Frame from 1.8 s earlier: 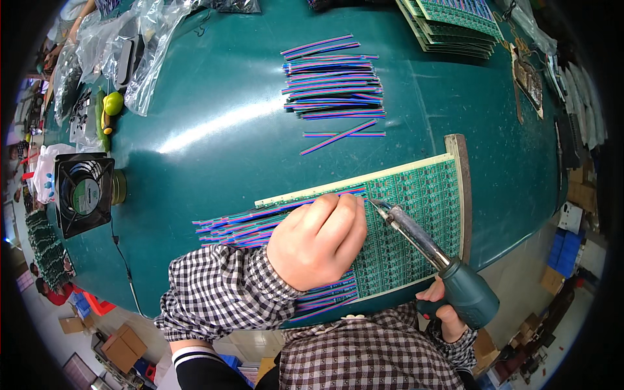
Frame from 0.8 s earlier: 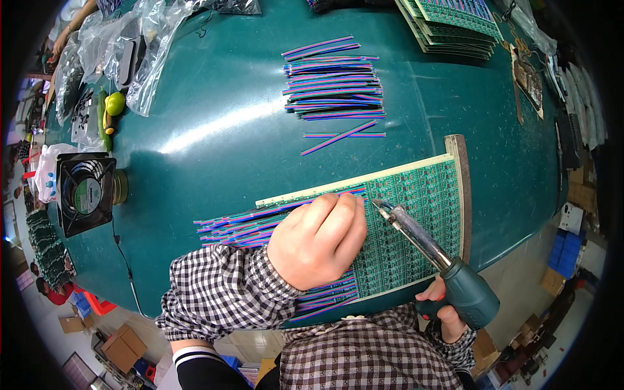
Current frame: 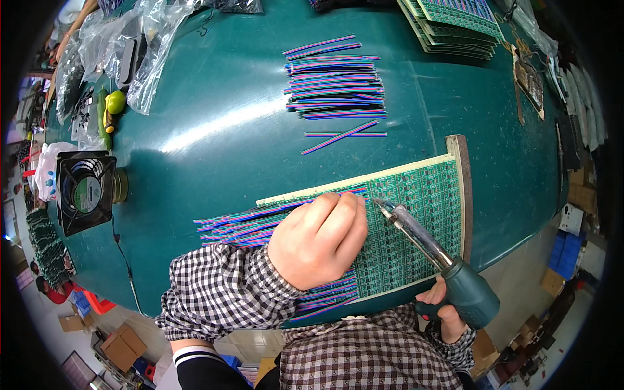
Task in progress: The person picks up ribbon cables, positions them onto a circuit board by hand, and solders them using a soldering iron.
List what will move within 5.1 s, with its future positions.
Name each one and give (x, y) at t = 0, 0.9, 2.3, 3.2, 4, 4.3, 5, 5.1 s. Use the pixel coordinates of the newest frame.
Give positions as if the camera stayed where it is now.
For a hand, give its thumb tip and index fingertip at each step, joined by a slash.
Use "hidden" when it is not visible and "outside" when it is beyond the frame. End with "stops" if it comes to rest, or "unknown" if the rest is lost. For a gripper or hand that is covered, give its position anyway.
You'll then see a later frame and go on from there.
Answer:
teal soldering gun: (451, 269) (503, 237) hidden (535, 188) (562, 212) (593, 225) (507, 246) (498, 254)
blue, pink and green ribbon cable: (340, 136) (340, 136) hidden hidden (320, 148) (325, 154) (326, 211) (321, 207)
left hand: (344, 226)/(358, 199) (356, 221)/(359, 199) (359, 199)/(360, 177) (331, 137)/(320, 125) (333, 158)/(327, 148) (343, 156)/(337, 145) (343, 232)/(365, 208) (343, 236)/(359, 210)
right hand: (431, 313)/(439, 275) (492, 242)/(479, 226) (545, 189)/(534, 177) (537, 190)/(529, 181) (558, 244)/(550, 214) (585, 259)/(578, 226) (506, 292)/(480, 249) (493, 300)/(471, 256)

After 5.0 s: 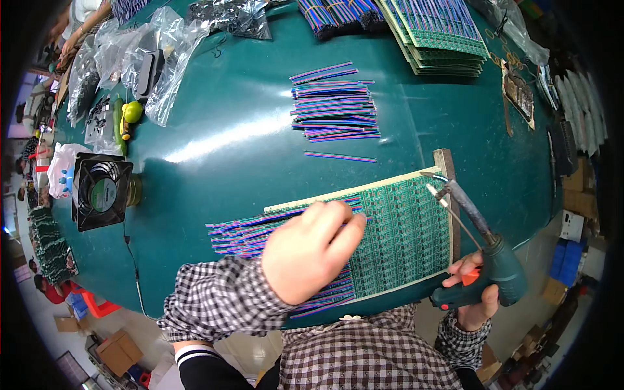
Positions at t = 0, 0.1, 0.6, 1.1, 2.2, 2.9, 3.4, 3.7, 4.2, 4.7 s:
teal soldering gun: (494, 250) (486, 257) (462, 272) (450, 277) (445, 276) stops
right hand: (494, 292)/(469, 254) (482, 299)/(461, 261) (456, 314)/(447, 271) (438, 317)/(433, 277) (421, 318)/(432, 281) (419, 320)/(428, 284) (417, 321)/(427, 284) (417, 322)/(428, 285) (413, 326)/(428, 288) (419, 322)/(429, 286)

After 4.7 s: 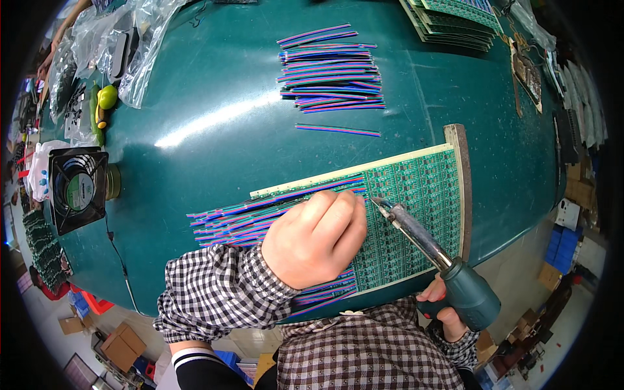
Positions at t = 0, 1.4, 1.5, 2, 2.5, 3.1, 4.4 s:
teal soldering gun: (451, 269) (451, 270) (451, 270) (448, 271) (459, 266) (497, 241) (462, 275)
blue, pink and green ribbon cable: (338, 130) (338, 130) (338, 130) (338, 130) (338, 130) (333, 135) (324, 214)
left hand: (344, 225)/(355, 201) (345, 226)/(355, 202) (344, 227)/(355, 204) (343, 230)/(355, 205) (346, 221)/(360, 199) (341, 136)/(344, 125) (348, 234)/(362, 208)
right hand: (426, 317)/(436, 276) (426, 315)/(435, 278) (425, 316)/(435, 277) (423, 316)/(434, 276) (448, 310)/(434, 288) (501, 277)/(474, 240) (444, 321)/(442, 275)

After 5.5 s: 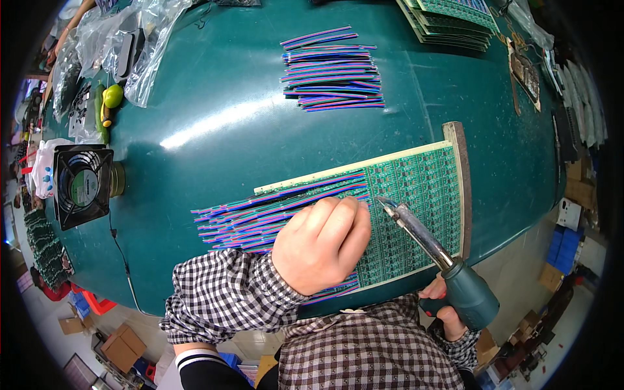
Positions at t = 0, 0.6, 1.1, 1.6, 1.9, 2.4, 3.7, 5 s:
teal soldering gun: (452, 269) (450, 270) (446, 270) (451, 270) (450, 270) hidden (450, 272) (465, 264)

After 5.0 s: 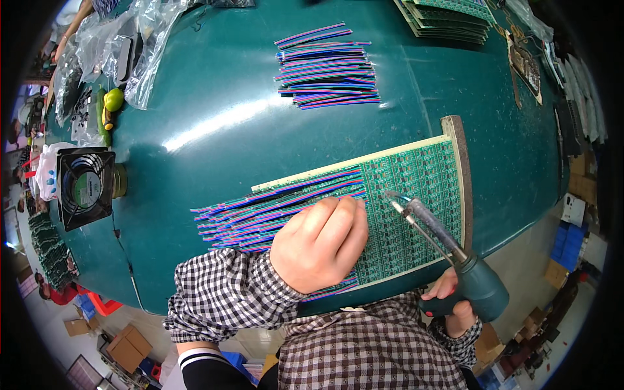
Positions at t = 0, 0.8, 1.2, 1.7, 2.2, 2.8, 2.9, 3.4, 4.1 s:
teal soldering gun: (466, 262) (510, 220) (507, 224) (503, 225) (502, 233) (500, 242) (500, 242) (481, 262) (452, 269)
blue, pink and green ribbon cable: hidden hidden hidden (308, 106) (318, 142) (324, 216) stops
left hand: (345, 229)/(360, 203) (322, 116)/(325, 109) (328, 110)/(324, 102) (326, 107)/(319, 101) (336, 142)/(330, 134) (349, 216)/(354, 207) (353, 219)/(356, 210) (347, 237)/(361, 210) (345, 239)/(361, 211)
right hand: (456, 309)/(442, 266) (519, 252)/(489, 231) (515, 261)/(486, 234) (510, 264)/(480, 237) (509, 272)/(477, 242) (507, 280)/(475, 248) (506, 282)/(475, 249) (479, 307)/(455, 266) (433, 317)/(438, 279)

